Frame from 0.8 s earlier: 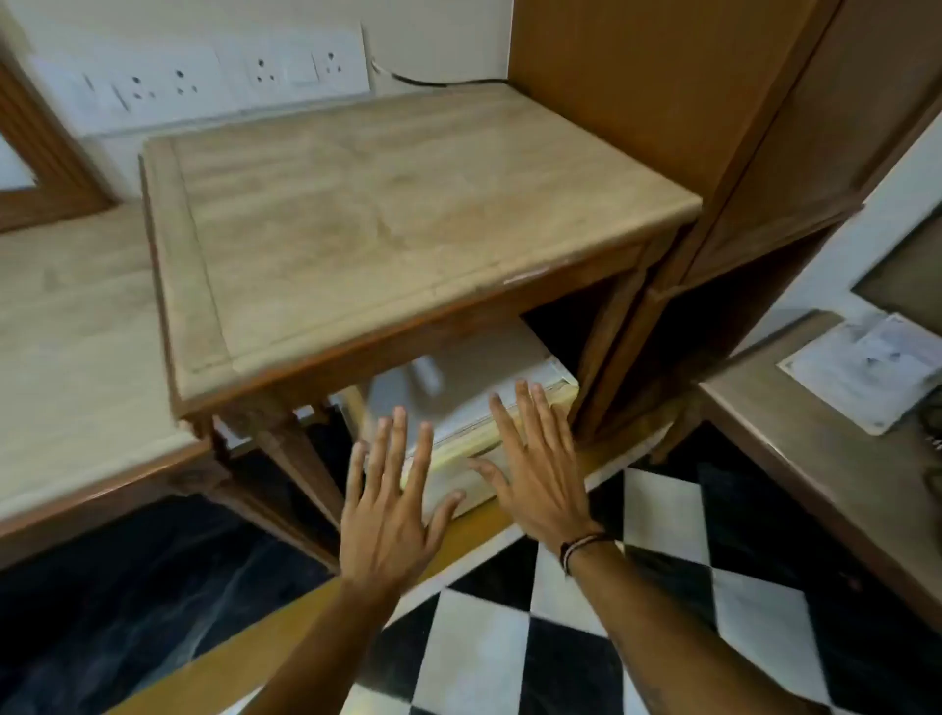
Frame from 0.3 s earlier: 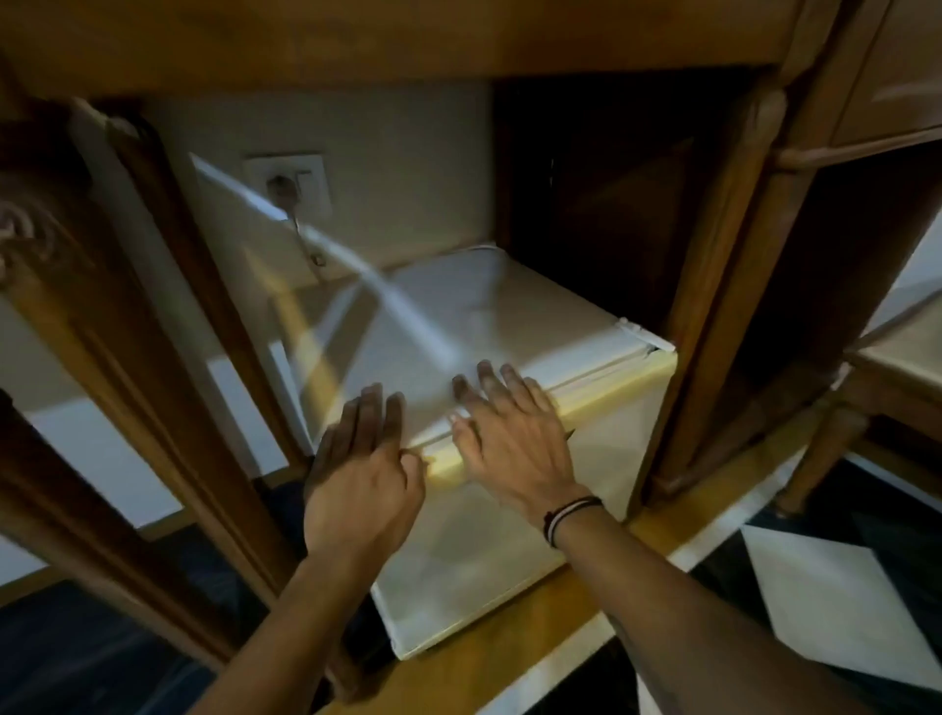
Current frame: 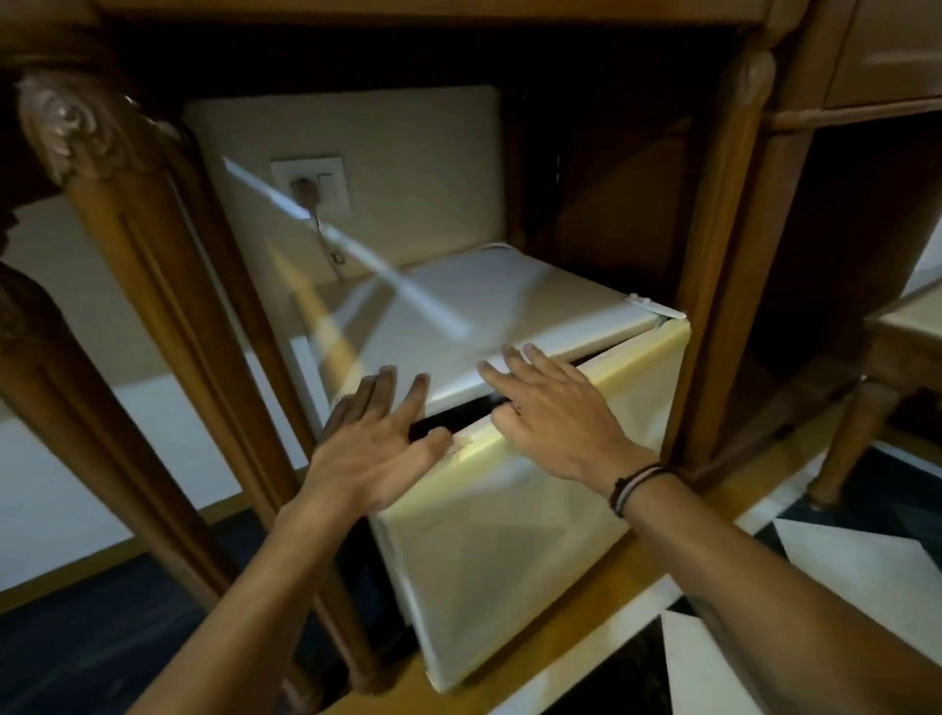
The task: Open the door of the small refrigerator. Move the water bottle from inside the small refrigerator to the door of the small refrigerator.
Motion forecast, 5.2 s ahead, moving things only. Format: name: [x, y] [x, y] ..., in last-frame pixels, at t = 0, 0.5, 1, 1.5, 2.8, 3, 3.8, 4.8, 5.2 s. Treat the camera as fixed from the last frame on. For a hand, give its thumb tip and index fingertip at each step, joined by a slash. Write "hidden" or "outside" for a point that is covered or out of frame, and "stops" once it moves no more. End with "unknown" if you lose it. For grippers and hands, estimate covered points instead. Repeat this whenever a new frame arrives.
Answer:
small refrigerator door: [530, 509] [795, 673] [913, 647] [712, 497] stops
clear water bottle with pink cap: hidden [670, 695] [670, 695] [817, 682] [657, 502] stops
clear water bottle with pink cap: hidden [444, 443] [444, 443] [444, 443] [444, 443] [445, 437] [612, 531] [698, 540] [698, 540]
left hand: [448, 419]/[425, 363] [420, 421]/[384, 364] [418, 409]/[372, 355] [424, 410]/[375, 354] [414, 405]/[377, 354] [415, 408]/[379, 354] [420, 401]/[372, 354] [411, 402]/[371, 354] [412, 401]/[376, 358]
right hand: [504, 403]/[484, 364] [750, 481]/[716, 454] [762, 514]/[752, 470] outside/[865, 678] [475, 465]/[490, 460] [436, 442]/[451, 447] [629, 456]/[626, 448] [605, 461]/[616, 445] [465, 452]/[469, 423]

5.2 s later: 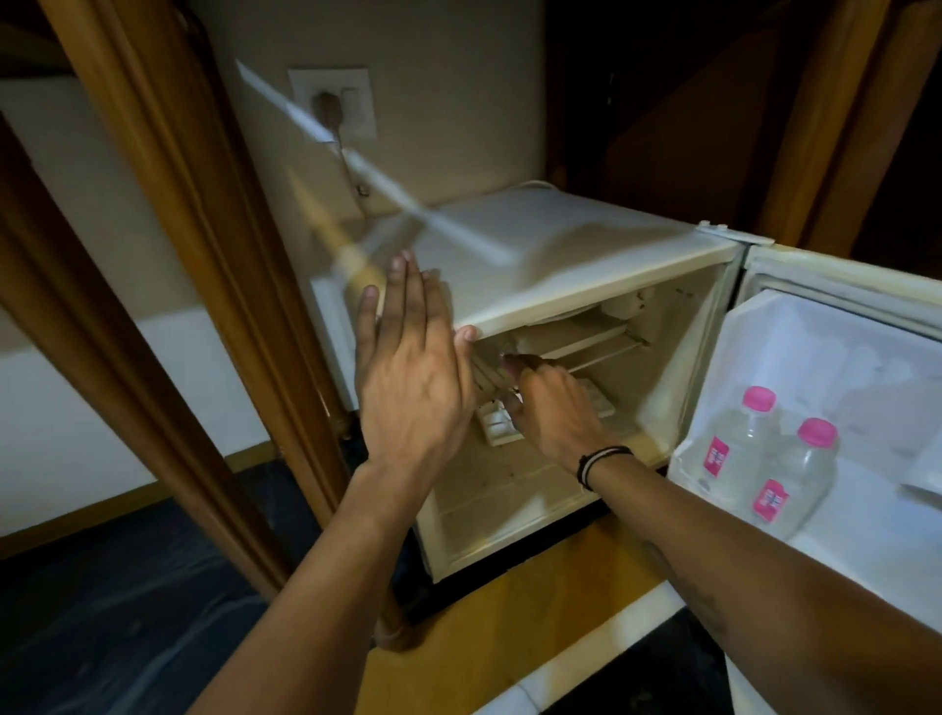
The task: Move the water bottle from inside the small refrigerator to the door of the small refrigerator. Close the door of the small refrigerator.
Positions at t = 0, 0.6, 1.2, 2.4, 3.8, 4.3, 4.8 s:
small refrigerator door: [839, 405] [839, 405] [839, 405] [839, 405] outside [786, 562] [597, 458]
clear water bottle with pink cap: [497, 358] [502, 356] [656, 425] [877, 569] [834, 559] hidden hidden
left hand: [454, 316]/[412, 267] [458, 323]/[410, 267] [498, 321]/[451, 267] [467, 309]/[432, 301] [464, 318]/[441, 325] [462, 319]/[441, 329] [471, 285]/[456, 300]
right hand: [505, 393]/[509, 363] [510, 369]/[522, 354] [695, 372]/[682, 353] [855, 485]/[832, 462] [832, 394]/[866, 297] [687, 384]/[705, 333] [572, 306]/[565, 270]

